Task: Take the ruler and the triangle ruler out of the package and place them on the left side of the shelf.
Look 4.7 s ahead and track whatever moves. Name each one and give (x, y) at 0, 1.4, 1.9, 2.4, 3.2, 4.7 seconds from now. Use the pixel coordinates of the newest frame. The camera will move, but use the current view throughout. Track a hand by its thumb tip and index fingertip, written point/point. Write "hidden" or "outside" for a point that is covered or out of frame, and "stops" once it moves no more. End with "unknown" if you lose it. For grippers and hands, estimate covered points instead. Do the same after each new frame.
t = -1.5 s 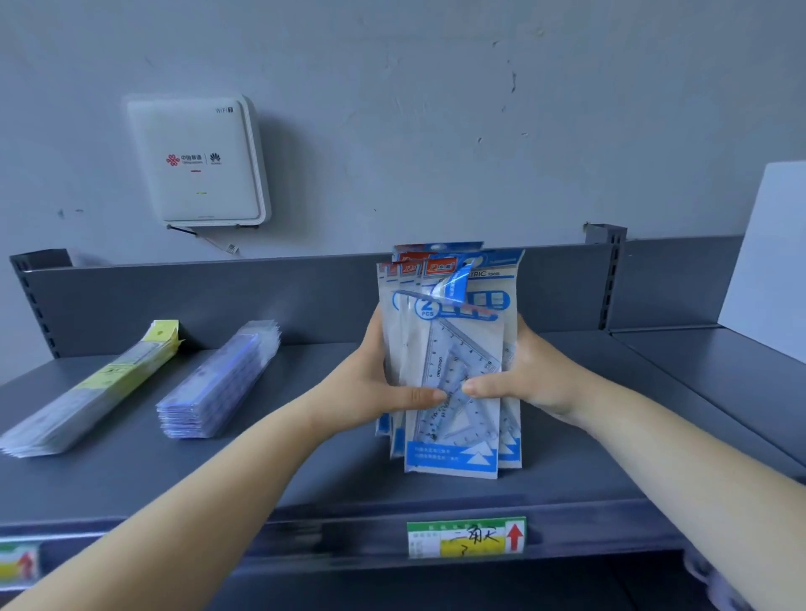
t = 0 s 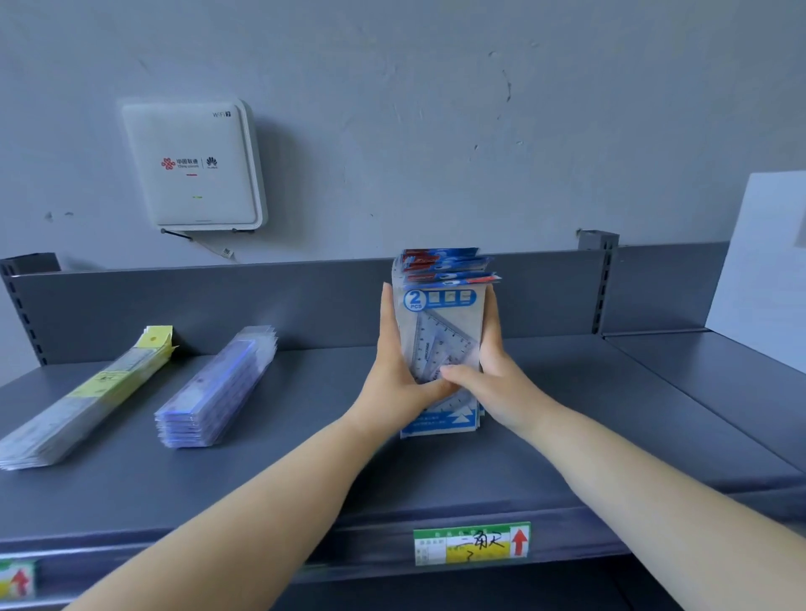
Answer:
stack of packaged triangle rulers: (442, 340) (442, 340) (441, 338) (439, 339) (423, 352) (421, 347)
left hand: (453, 377)/(388, 287) (457, 381)/(403, 292) (452, 376)/(392, 276) (462, 381)/(403, 289) (422, 334)/(420, 338) (391, 333)/(425, 337)
right hand: (441, 371)/(476, 285) (439, 368)/(441, 297) (440, 364)/(473, 275) (439, 368)/(459, 292) (419, 340)/(417, 344) (451, 352)/(419, 345)

